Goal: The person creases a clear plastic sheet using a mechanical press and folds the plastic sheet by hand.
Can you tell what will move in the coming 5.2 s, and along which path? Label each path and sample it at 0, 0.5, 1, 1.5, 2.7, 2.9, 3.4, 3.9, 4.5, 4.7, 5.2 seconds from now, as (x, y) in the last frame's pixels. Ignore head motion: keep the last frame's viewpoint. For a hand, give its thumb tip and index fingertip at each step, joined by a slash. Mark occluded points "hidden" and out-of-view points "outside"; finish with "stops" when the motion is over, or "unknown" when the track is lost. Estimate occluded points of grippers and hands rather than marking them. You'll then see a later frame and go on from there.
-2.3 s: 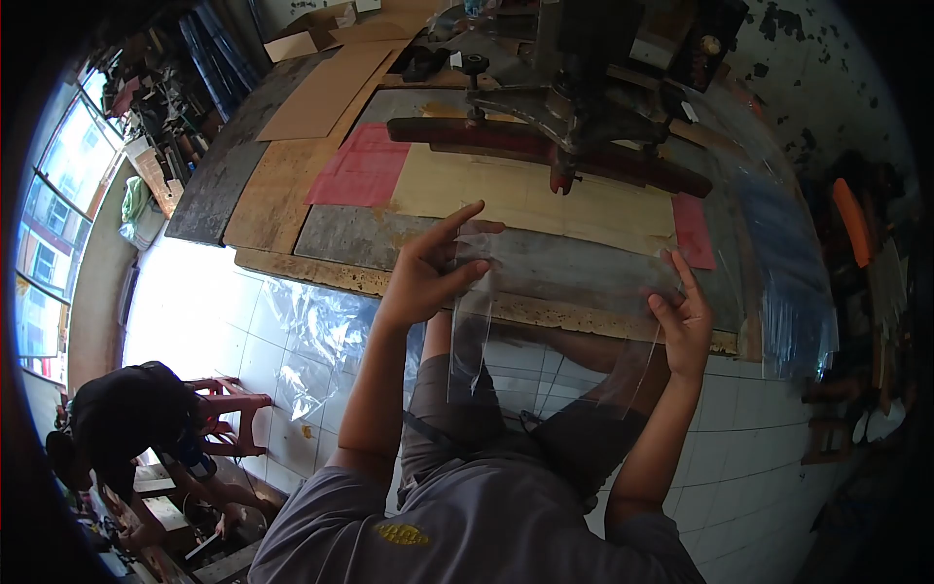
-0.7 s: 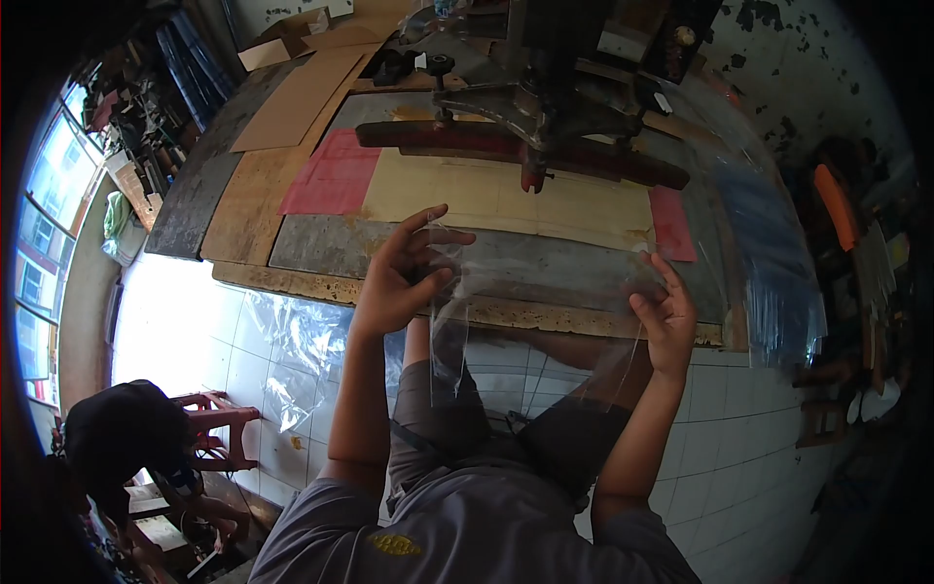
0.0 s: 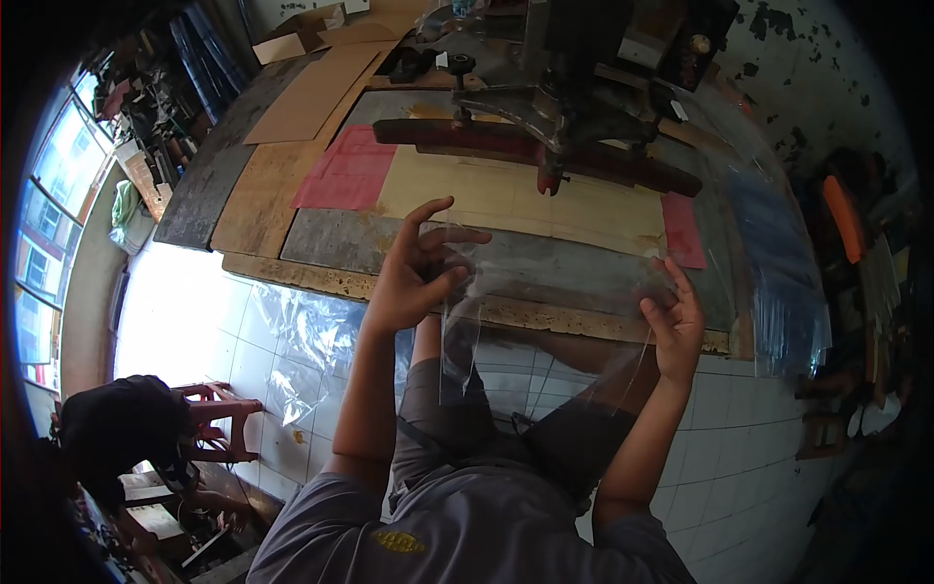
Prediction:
clear plastic sheet: (555, 314) (554, 305) (553, 311) (552, 312) (552, 314) (554, 315) (555, 324) (525, 313) (559, 344) (589, 377) (601, 399)
left hand: (459, 274)/(446, 197) (459, 272)/(436, 188) (459, 271)/(448, 193) (457, 271)/(428, 183) (457, 268)/(447, 193) (472, 280)/(454, 201) (466, 286)/(458, 262) (321, 311)/(362, 308) (371, 353)/(416, 356) (430, 377)/(464, 368) (483, 406)/(473, 402)
right hand: (646, 300)/(665, 259) (646, 297)/(692, 246) (645, 297)/(697, 245) (643, 299)/(684, 247) (642, 301)/(680, 249) (646, 301)/(673, 249) (719, 332)/(701, 273) (618, 420)/(609, 405) (611, 423)/(618, 371) (627, 411)/(620, 341) (629, 443)/(649, 366)

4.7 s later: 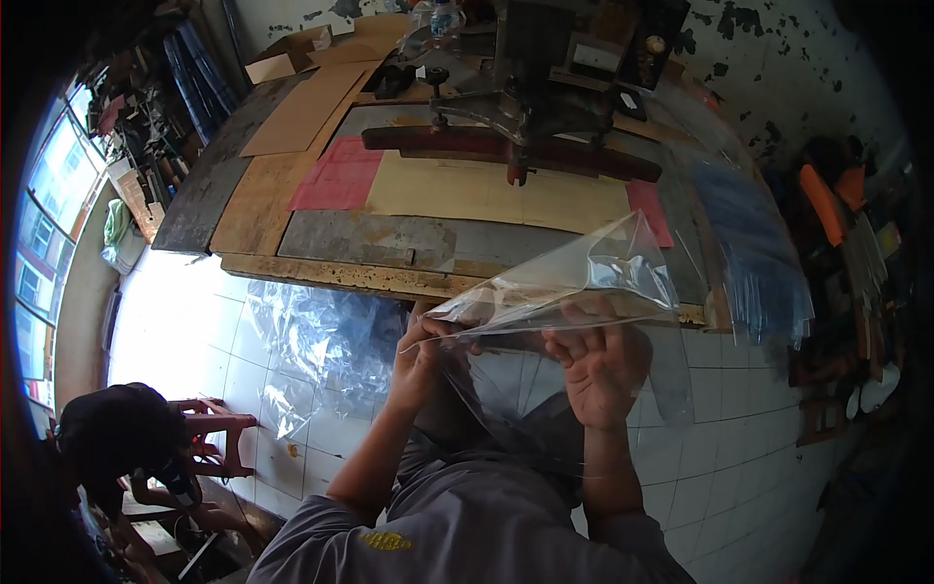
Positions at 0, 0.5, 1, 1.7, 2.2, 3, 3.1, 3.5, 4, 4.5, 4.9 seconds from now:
clear plastic sheet: (562, 336) (573, 352) (581, 360) (556, 387) (548, 386) (551, 361) (557, 363) (603, 355) (617, 366) (611, 372) (599, 371)
left hand: (415, 345)/(448, 343) (466, 374)/(457, 371) (464, 387)/(461, 376) (491, 402)/(535, 302) (476, 386)/(510, 326) (532, 382)/(523, 368) (528, 378)/(512, 351) (459, 377)/(423, 277) (489, 374)/(493, 241) (457, 328)/(499, 230) (482, 359)/(488, 214)
right hand: (599, 361)/(587, 301) (602, 384)/(611, 310) (607, 399)/(609, 299) (490, 415)/(466, 378) (487, 413)/(479, 370) (514, 428)/(522, 342) (536, 410)/(559, 330) (703, 476)/(740, 327) (563, 375)/(569, 325) (528, 405)/(535, 309) (506, 432)/(488, 325)

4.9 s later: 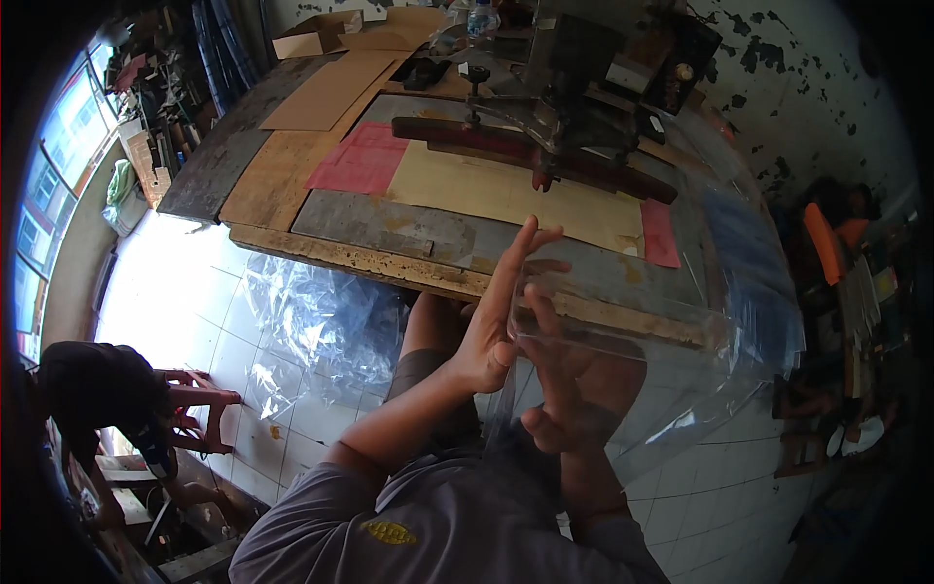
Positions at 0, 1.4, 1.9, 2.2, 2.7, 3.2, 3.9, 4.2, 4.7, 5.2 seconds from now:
clear plastic sheet: (620, 372) (599, 380) (600, 383) (592, 389) (572, 390) (595, 378) (591, 339) (592, 339) (587, 349) (594, 349)
left hand: (516, 351)/(524, 214) (545, 318)/(555, 244) (549, 327)/(562, 263) (534, 329)/(551, 266) (513, 348)/(534, 279) (545, 358)/(548, 297) (497, 348)/(510, 292) (488, 352)/(505, 295) (449, 359)/(482, 306) (459, 375)/(485, 304)
right hand: (525, 426)/(516, 320) (526, 372)/(526, 308) (546, 374)/(546, 302) (522, 380)/(514, 323) (473, 467)/(466, 451) (558, 372)/(582, 309) (651, 339)/(674, 275) (586, 372)/(610, 289) (661, 391)/(706, 288) (645, 423)/(649, 297)

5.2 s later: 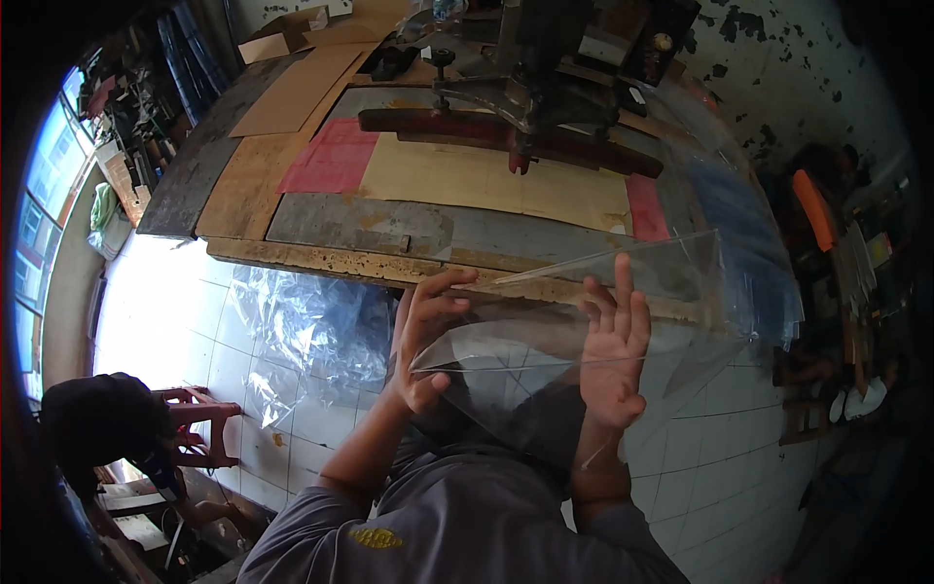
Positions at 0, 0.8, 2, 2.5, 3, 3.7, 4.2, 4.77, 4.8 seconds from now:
clear plastic sheet: (584, 343) (595, 342) (584, 361) (536, 364) (219, 420) hidden hidden hidden hidden
left hand: (442, 380)/(464, 301) (521, 393)/(497, 258) (513, 312)/(516, 271) (408, 311)/(414, 307) (150, 410)/(153, 406) (241, 265)/(234, 257) (370, 335)/(364, 321) (396, 283)/(374, 257) (397, 282)/(374, 257)
right hand: (643, 418)/(640, 282) (596, 396)/(519, 298) (664, 357)/(623, 345) (589, 397)/(513, 384) (473, 397)/(465, 378) (474, 404)/(472, 386) (561, 351)/(558, 333) (654, 303)/(650, 279) (654, 304)/(650, 280)

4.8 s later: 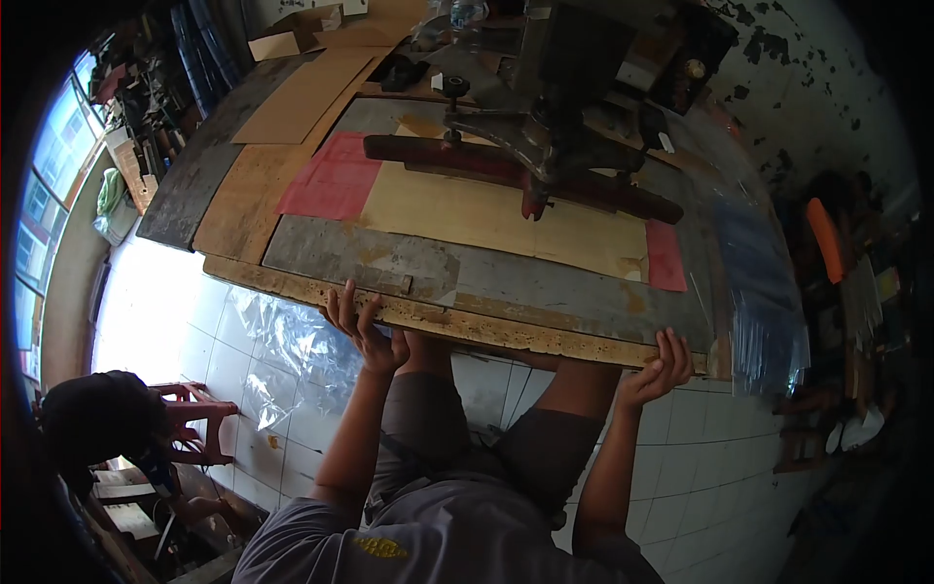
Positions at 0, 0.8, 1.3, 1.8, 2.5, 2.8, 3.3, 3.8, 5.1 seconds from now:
right hand: (662, 361)/(661, 333) (655, 372)/(664, 337) (657, 370)/(665, 336) (658, 369)/(663, 337) (657, 368)/(662, 339) (659, 365)/(663, 337) (701, 346)/(709, 336) (760, 337)/(768, 336) (772, 346)/(776, 340)

